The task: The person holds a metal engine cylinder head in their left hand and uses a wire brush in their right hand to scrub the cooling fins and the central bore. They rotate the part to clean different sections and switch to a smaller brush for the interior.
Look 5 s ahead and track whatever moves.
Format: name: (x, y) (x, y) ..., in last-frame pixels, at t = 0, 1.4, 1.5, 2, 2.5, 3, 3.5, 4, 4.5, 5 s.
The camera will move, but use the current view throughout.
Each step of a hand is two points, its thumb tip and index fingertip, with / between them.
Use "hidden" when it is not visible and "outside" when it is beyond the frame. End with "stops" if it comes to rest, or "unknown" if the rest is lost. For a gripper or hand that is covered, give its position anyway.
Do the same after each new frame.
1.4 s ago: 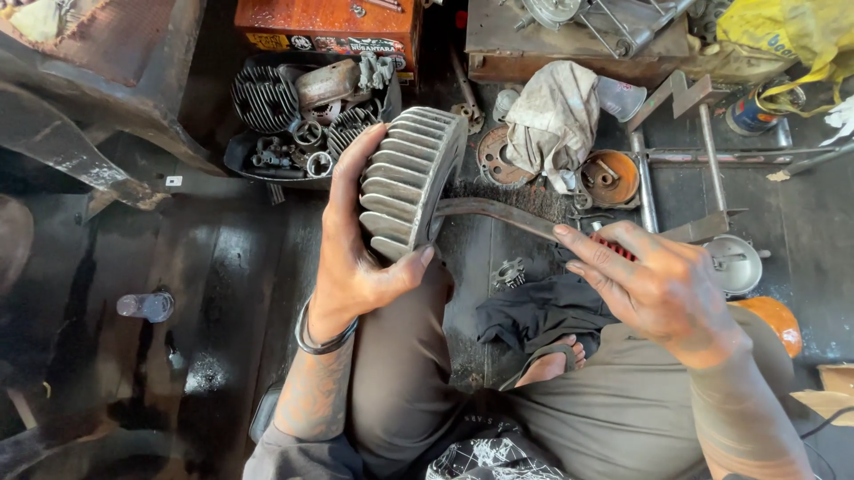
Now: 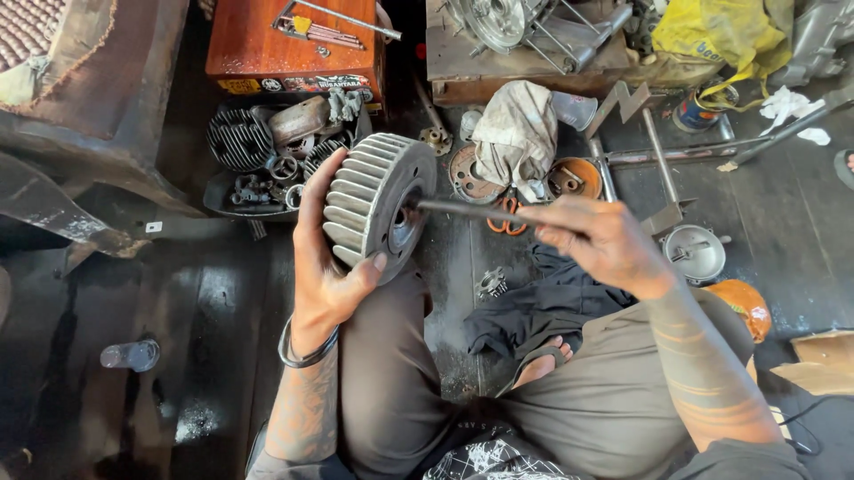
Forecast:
wire brush with red handle: (507, 216) (508, 213) (505, 221) (508, 210) (508, 213) (504, 231) (501, 238) stops
right hand: (544, 240)/(522, 215) (543, 241)/(526, 217) (541, 243)/(525, 221) (547, 241)/(532, 216) (551, 247)/(534, 221) (549, 255)/(531, 229) (547, 258)/(530, 233) stops

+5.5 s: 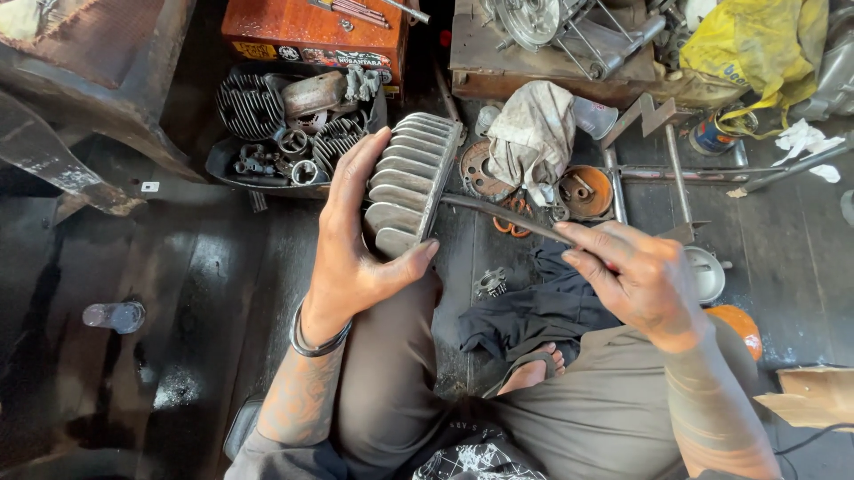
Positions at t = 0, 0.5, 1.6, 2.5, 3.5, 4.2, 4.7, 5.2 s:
finned metal cylinder head: (411, 184) (411, 183) (415, 185) (415, 186) (425, 190) (429, 194) (429, 200) (428, 204)
wire brush with red handle: (534, 227) (531, 230) (537, 234) (528, 249) (540, 241) stops
left hand: (429, 251)/(388, 138) (430, 251)/(389, 137) (431, 259)/(396, 141) (431, 258)/(396, 141) (436, 265)/(403, 143) (438, 268)/(411, 146) (423, 273)/(397, 155) (423, 278)/(396, 158)
right hand: (570, 258)/(562, 230) (565, 261)/(558, 237) (571, 267)/(560, 243) (570, 275)/(557, 250) (577, 269)/(565, 242) (580, 270)/(571, 245) (576, 270)/(579, 243) (580, 275)/(583, 250)

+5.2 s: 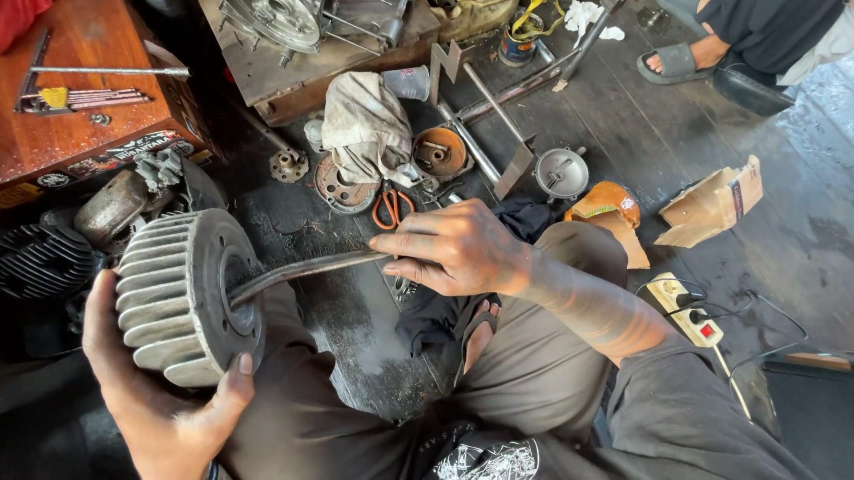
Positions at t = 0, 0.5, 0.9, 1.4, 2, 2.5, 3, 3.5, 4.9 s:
finned metal cylinder head: (190, 297) (187, 301) (186, 299) (186, 295) (208, 287) (210, 283) (206, 283) (187, 281) (172, 292)
left hand: (239, 368)/(108, 281) (235, 374)/(103, 286) (238, 370)/(106, 282) (236, 362)/(111, 276) (250, 357)/(130, 267) (252, 355)/(131, 263) (249, 354)/(124, 262) (242, 343)/(120, 258) (236, 348)/(106, 265)
right hand: (391, 264)/(378, 243) (392, 266)/(381, 245) (399, 251)/(386, 233) (396, 245)/(386, 229) (401, 242)/(395, 229) (399, 251)/(394, 237) (396, 256)/(388, 245) (393, 244)/(391, 239) (393, 246)/(389, 240)

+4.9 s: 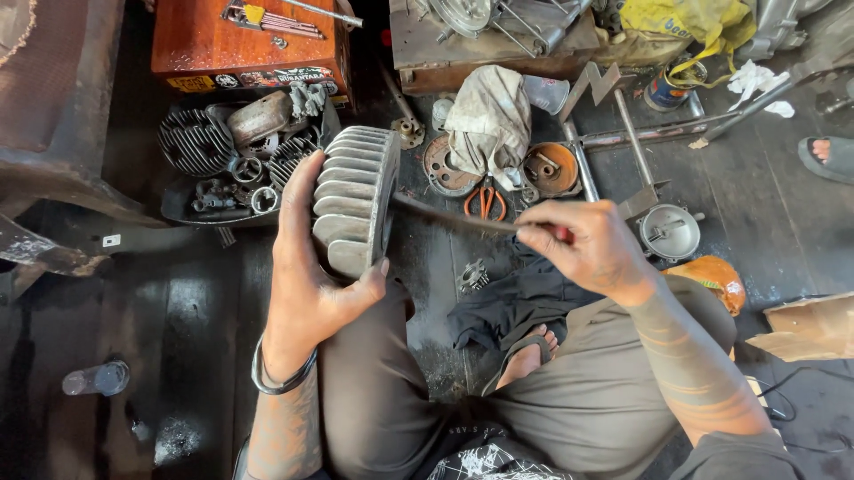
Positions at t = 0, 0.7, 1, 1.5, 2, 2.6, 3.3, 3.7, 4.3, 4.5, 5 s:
finned metal cylinder head: (355, 201) (356, 200) (359, 200) (358, 202) (363, 196) (362, 196) (323, 198) (326, 193) (338, 207) (334, 206) (344, 206)
wire brush with red handle: (480, 224) (471, 232) (475, 232) (476, 235) (478, 219) (598, 160) (545, 139) (463, 212) (467, 208) (455, 222) (474, 211)
left hand: (379, 269)/(322, 160) (380, 267)/(323, 158) (382, 266)/(326, 160) (382, 266)/(325, 160) (378, 267)/(326, 155) (381, 265)/(325, 157) (348, 258)/(286, 159) (349, 253)/(285, 152) (355, 271)/(302, 163) (346, 275)/(291, 167) (351, 277)/(298, 165)
right hand: (525, 237)/(524, 230) (518, 242)/(515, 233) (520, 242)/(517, 233) (520, 244)/(517, 234) (523, 238)/(521, 224) (633, 170)/(625, 159) (592, 166)/(572, 144) (512, 241)/(493, 216) (511, 236)/(492, 212) (512, 240)/(489, 218) (526, 236)/(504, 215)

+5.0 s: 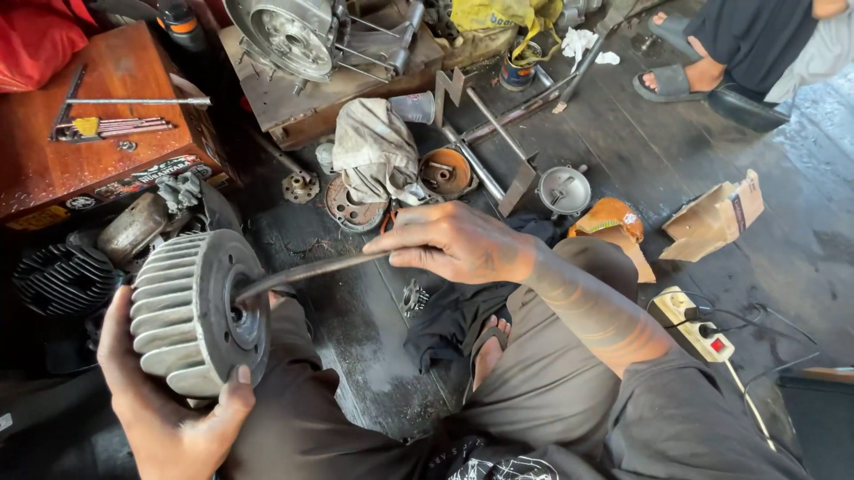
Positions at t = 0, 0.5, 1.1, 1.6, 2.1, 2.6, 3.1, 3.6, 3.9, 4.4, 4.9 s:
finned metal cylinder head: (200, 312) (208, 306) (208, 308) (209, 307) (215, 301) (215, 296) (210, 301) (210, 301) (209, 299) (207, 298) (193, 303)
wire brush with red handle: (340, 264) (341, 265) (348, 279) (346, 280) (350, 274) (352, 276) (352, 284) (346, 275) (343, 264) (352, 258) (340, 261)
left hand: (238, 380)/(126, 293) (248, 368)/(142, 281) (250, 362)/(149, 280) (251, 362)/(149, 280) (251, 363)/(154, 275) (245, 362)/(144, 276) (240, 366)/(139, 279) (240, 363)/(139, 281) (239, 362)/(138, 280) (251, 351)/(150, 266) (238, 357)/(132, 274)
right hand: (399, 267)/(370, 256) (397, 261)/(372, 255) (401, 268)/(377, 262) (400, 278)/(376, 266) (401, 272)/(377, 258) (405, 274)/(388, 265) (402, 277)/(379, 268) (401, 276)/(377, 267) (397, 272)/(372, 260) (398, 274)/(368, 259) (386, 274)/(357, 261)

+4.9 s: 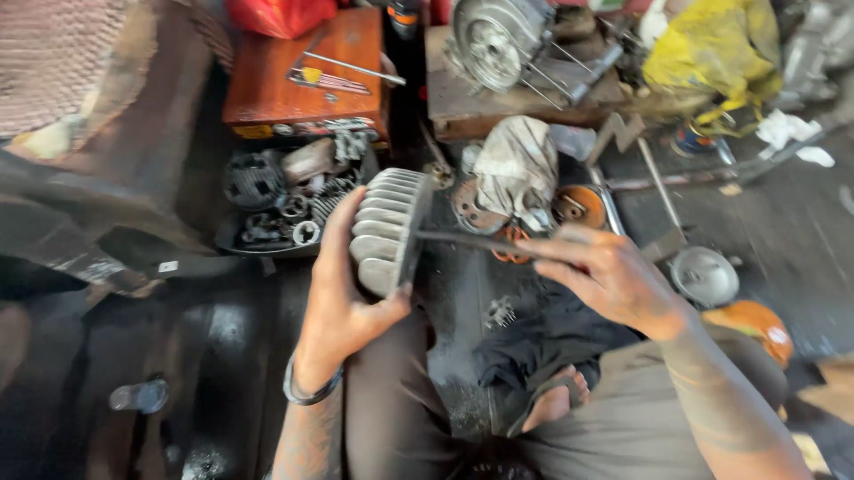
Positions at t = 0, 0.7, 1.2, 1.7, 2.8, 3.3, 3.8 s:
wire brush with red handle: (500, 247) (499, 267) (502, 260) (502, 251) (493, 253) (498, 245) (499, 241)

